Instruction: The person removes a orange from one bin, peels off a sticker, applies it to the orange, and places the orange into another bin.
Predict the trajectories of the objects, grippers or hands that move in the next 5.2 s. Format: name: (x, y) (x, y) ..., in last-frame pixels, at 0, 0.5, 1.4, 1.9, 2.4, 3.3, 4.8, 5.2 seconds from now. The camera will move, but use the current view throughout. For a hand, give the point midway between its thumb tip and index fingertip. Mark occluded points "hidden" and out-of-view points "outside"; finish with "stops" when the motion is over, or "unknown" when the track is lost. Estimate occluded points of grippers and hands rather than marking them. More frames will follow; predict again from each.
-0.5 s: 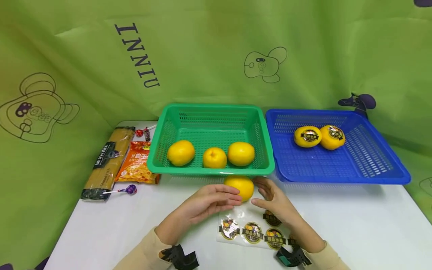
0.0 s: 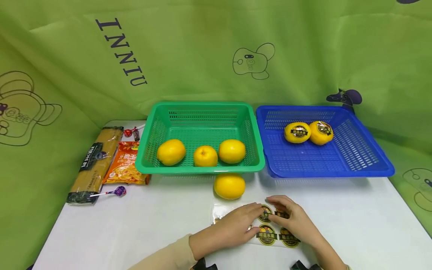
orange: (229, 187) (229, 187) (229, 187) (229, 187) (229, 187) (229, 187) (286, 169) (302, 117)
round black and gold sticker: (265, 214) (265, 214) (261, 213) (236, 196) (231, 187) (229, 186) (283, 168) (304, 112)
left hand: (262, 220) (258, 214) (256, 217) (232, 199) (226, 186) (226, 188) (278, 169) (298, 114)
right hand: (267, 207) (265, 213) (267, 215) (243, 197) (238, 186) (235, 186) (319, 176) (318, 176)

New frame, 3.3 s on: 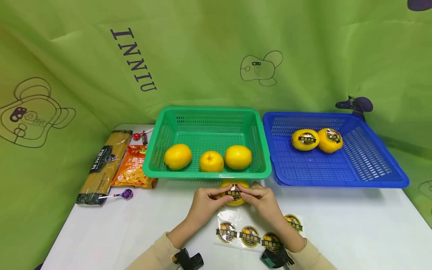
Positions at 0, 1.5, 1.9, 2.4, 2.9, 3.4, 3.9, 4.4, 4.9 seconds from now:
orange: (234, 193) (292, 177) (310, 124) (291, 128) (291, 130) (292, 133) (292, 134) (291, 138) (290, 140)
round black and gold sticker: (234, 192) (290, 175) (312, 119) (292, 123) (294, 126) (296, 128) (294, 128) (294, 133) (293, 136)
left hand: (231, 193) (284, 176) (306, 120) (289, 124) (288, 126) (291, 128) (289, 129) (288, 134) (288, 135)
right hand: (240, 192) (327, 184) stops

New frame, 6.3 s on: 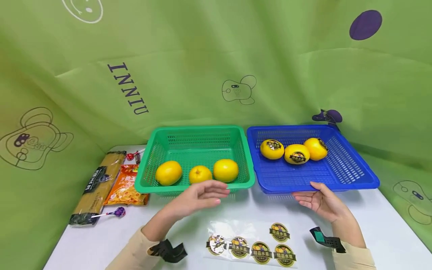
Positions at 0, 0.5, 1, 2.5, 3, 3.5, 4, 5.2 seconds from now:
orange: (169, 173) (169, 173) (169, 173) (174, 154) (231, 204) (227, 203) stops
left hand: (224, 194) (190, 192) (189, 191) (190, 191) (190, 189) (190, 189) (224, 235) (273, 228)
right hand: (307, 188) (305, 193) (241, 158) (172, 154) (234, 199) (232, 200) (232, 199) (281, 225)

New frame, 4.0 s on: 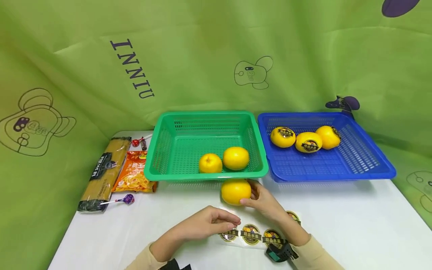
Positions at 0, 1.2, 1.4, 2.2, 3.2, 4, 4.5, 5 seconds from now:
round black and gold sticker: (292, 218) (292, 218) (292, 218) (287, 214) (237, 192) (236, 193) (238, 197) (241, 197)
left hand: (237, 226) (284, 219) (284, 220) (284, 215) (230, 194) (234, 194) stops
right hand: (242, 189) (292, 216) (292, 216) (296, 213) (243, 191) (240, 194) (254, 194) (318, 178)

